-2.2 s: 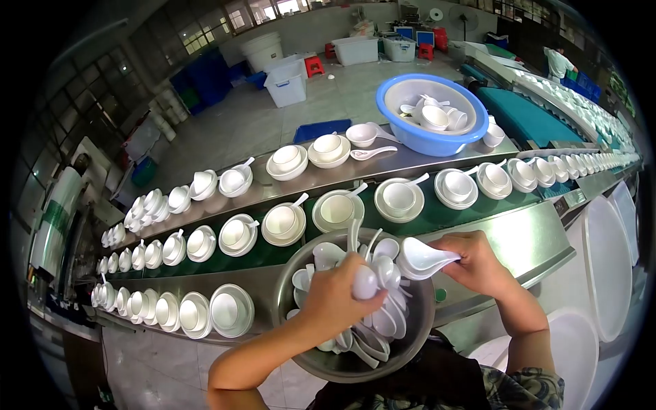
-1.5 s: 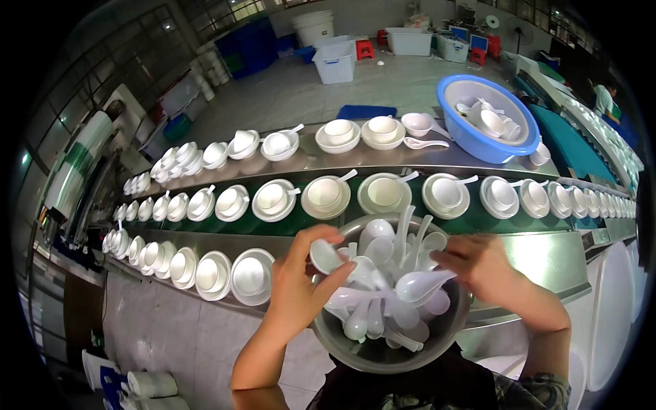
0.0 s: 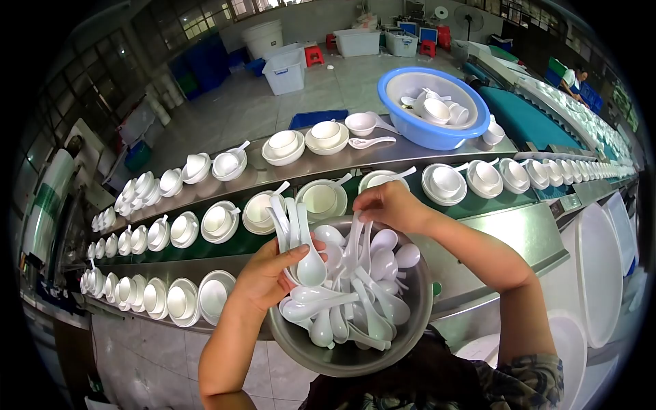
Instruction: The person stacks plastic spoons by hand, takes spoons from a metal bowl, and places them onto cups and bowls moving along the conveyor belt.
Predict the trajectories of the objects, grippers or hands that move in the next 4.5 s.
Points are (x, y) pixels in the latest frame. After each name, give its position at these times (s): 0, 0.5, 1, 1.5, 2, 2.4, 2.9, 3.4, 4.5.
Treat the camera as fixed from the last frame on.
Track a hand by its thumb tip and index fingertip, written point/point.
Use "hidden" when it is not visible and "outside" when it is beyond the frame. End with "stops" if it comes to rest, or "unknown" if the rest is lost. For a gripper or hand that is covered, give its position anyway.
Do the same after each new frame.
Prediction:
large stack of white plastic spoons: (301, 248) (295, 245) (328, 258) (295, 258) (294, 272) (291, 265) (280, 267) (298, 271) (342, 274)
white plastic spoon: (352, 249) (351, 256) (335, 258) hidden hidden hidden hidden hidden hidden
few nested white plastic spoons: hidden hidden hidden hidden hidden (368, 334) (349, 343) (388, 308) (356, 277)
left hand: (305, 246)/(313, 236) (300, 242)/(305, 230) (335, 257)/(348, 237) (305, 253)/(309, 243) (302, 264)/(304, 253) (300, 259)/(303, 249) (288, 261)/(293, 252) (305, 265)/(310, 254) (351, 276)/(356, 263)
right hand: (363, 220)/(359, 208) (351, 226)/(349, 220) (338, 217)/(328, 203) (384, 290)/(360, 294) (416, 291)/(418, 288) (402, 318)/(393, 306) (374, 349)/(376, 330) (427, 283)/(413, 279) (375, 244)/(351, 228)

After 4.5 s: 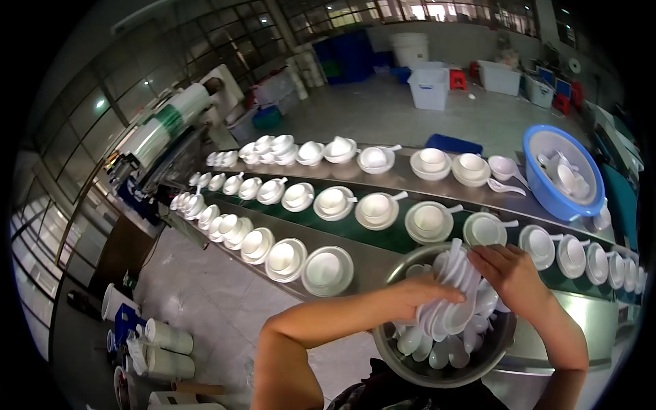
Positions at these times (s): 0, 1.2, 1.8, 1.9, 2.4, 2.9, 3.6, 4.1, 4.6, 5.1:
large stack of white plastic spoons: (454, 292) (403, 284) (403, 285) (399, 282) (380, 285) (375, 283) (375, 280) (377, 280) (372, 279) (442, 248)
small bunch of white plastic spoons: hidden hidden (487, 307) (486, 300) (480, 309) (468, 312) (427, 318) (418, 318) (428, 306) (551, 297)
left hand: (462, 296)/(465, 289) (410, 277)/(413, 265) (408, 280)/(413, 266) (404, 277)/(408, 263) (383, 280)/(389, 265) (378, 279)/(386, 267) (378, 276)/(384, 262) (380, 276)/(384, 260) (379, 270)/(384, 256) (451, 287)/(452, 267)
right hand: (490, 277)/(480, 256) (482, 327)/(467, 319) (497, 313)/(484, 293) (493, 316)/(487, 292) (498, 315)/(497, 304) (480, 315)/(477, 302) (448, 316)/(444, 301) (435, 325)/(438, 309) (442, 326)/(445, 304) (554, 314)/(558, 289)

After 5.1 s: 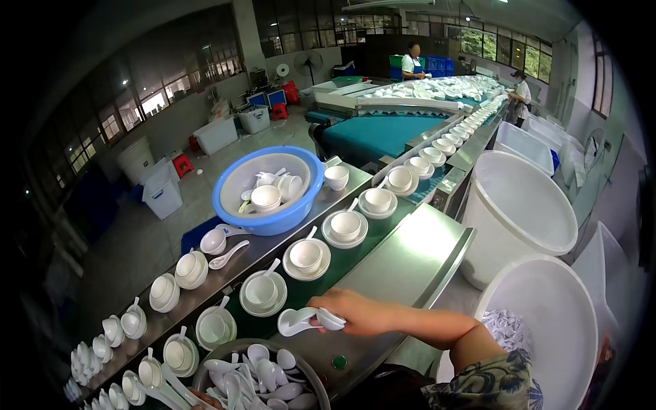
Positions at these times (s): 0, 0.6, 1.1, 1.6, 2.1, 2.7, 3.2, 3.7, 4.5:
large stack of white plastic spoons: (172, 393) (257, 344) (282, 340) (287, 346) stops
small bunch of white plastic spoons: (310, 320) (387, 241) stops
left hand: outside/(198, 393) (290, 331)/(280, 325) (294, 331)/(283, 329) (297, 340)/(285, 336) (303, 338)/(290, 335) stops
right hand: (334, 321)/(307, 310) (401, 238)/(392, 227) (396, 242)/(388, 234) (396, 239)/(389, 231) stops

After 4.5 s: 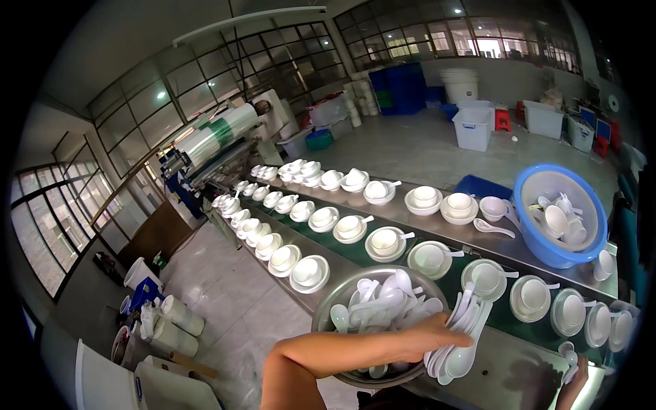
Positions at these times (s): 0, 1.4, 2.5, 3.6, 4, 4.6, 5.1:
large stack of white plastic spoons: (458, 336) (456, 337) (450, 332) (448, 331) (449, 331) (450, 324) (450, 320)
left hand: (472, 342)/(468, 329) (472, 342)/(463, 326) (461, 339)/(460, 329) (458, 339)/(452, 328) (459, 339)/(452, 327) (458, 343)/(456, 335) (458, 344)/(456, 335)

